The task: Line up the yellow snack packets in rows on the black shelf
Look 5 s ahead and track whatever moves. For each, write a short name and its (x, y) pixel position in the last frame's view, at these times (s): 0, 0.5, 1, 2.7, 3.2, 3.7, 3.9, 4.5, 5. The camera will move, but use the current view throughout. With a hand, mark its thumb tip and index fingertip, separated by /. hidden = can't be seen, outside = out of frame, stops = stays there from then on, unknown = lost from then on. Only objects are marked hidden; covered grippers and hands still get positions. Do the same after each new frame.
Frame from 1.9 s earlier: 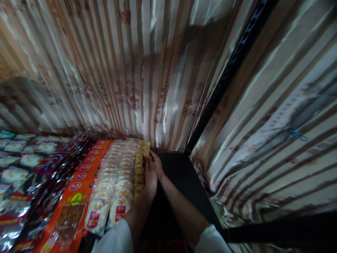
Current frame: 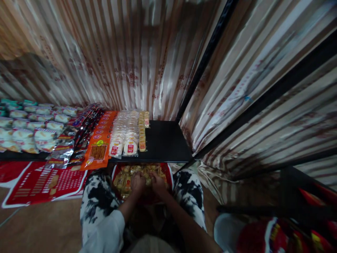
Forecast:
yellow snack packet: hidden (148, 172) (155, 162) (147, 123) stops
left hand: (142, 175)/(144, 177) (144, 168)/(144, 172) (152, 165)/(152, 163) unknown
right hand: (153, 178)/(148, 172) (151, 177)/(149, 170) (156, 165)/(154, 161) (152, 128)/(150, 122) (152, 129)/(151, 123) (159, 150)/(156, 143) (158, 167)/(152, 162) (145, 173)/(143, 168) (150, 169)/(151, 165)

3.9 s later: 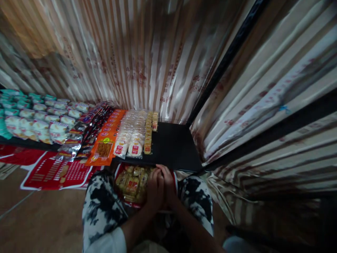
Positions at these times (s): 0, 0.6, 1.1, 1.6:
left hand: (159, 177)/(161, 170) (142, 182)/(145, 176) (146, 183)/(147, 174) (150, 180)/(146, 174)
right hand: (162, 174)/(156, 167) (148, 177)/(146, 172) (153, 174)/(155, 169) (158, 183)/(162, 178)

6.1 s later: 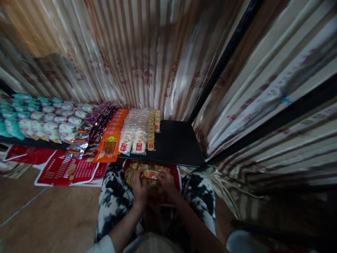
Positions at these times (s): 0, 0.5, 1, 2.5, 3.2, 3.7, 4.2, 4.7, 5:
yellow snack packet: (151, 174) (162, 162) (166, 140) (158, 130) stops
left hand: (142, 178)/(143, 170) (159, 170)/(160, 163) (166, 149)/(165, 142) (163, 140)/(160, 137) (147, 178)/(149, 176) (144, 176)/(146, 173) (143, 175)/(144, 175) (146, 181)/(145, 174) (148, 178)/(150, 170)
right hand: (156, 174)/(157, 172) (165, 167)/(164, 164) (166, 144)/(165, 142) (162, 134)/(165, 131) (152, 175)/(147, 172) (149, 173)/(144, 168) (148, 171)/(145, 167) (148, 174)/(149, 172) (158, 171)/(158, 171)

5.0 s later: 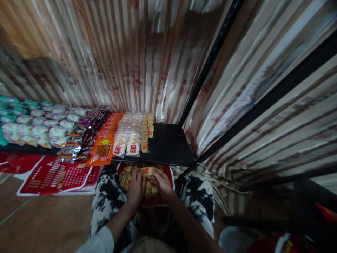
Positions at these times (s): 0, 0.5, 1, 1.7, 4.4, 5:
yellow snack packet: (148, 171) (152, 165) (157, 152) (152, 134) stops
left hand: (143, 178)/(144, 171) (147, 169)/(146, 162) (155, 156)/(154, 148) (157, 142)/(154, 138) (141, 180)/(143, 181) (145, 183)/(144, 183)
right hand: (152, 170)/(151, 171) (158, 168)/(158, 163) (158, 154)/(157, 152) (155, 139)/(154, 137) (148, 185)/(147, 178) (149, 181)/(149, 175)

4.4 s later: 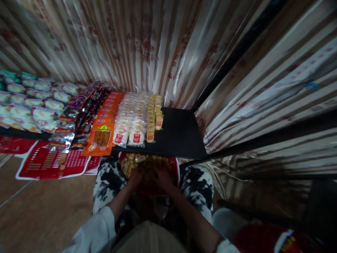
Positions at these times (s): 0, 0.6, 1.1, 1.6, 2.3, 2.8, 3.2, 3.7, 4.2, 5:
yellow snack packet: hidden hidden (156, 175) (161, 170) (174, 155) (172, 143) (172, 145) (172, 149) (167, 143) (160, 127)
left hand: (145, 170)/(147, 171) (149, 173)/(148, 173) (152, 175)/(151, 174) (159, 170)/(157, 166) (171, 146)/(169, 141) (168, 152)/(166, 142) (168, 149)/(163, 140) (172, 149)/(166, 142) (166, 145)/(162, 137) (165, 140)/(163, 133)
right hand: (152, 175)/(151, 167) (153, 172)/(153, 166) (159, 170)/(159, 167) (165, 169)/(167, 164) (176, 159)/(176, 147) (176, 145)/(176, 139) (176, 147)/(172, 145) (176, 151)/(172, 151) (172, 147)/(171, 143) (162, 131)/(162, 127)

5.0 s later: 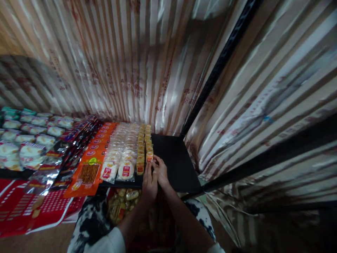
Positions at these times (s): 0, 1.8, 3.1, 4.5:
yellow snack packet: hidden hidden (150, 207) (152, 165)
left hand: (154, 172)/(152, 163) (133, 224)/(136, 217) (143, 206)/(147, 198) (151, 182)/(152, 172)

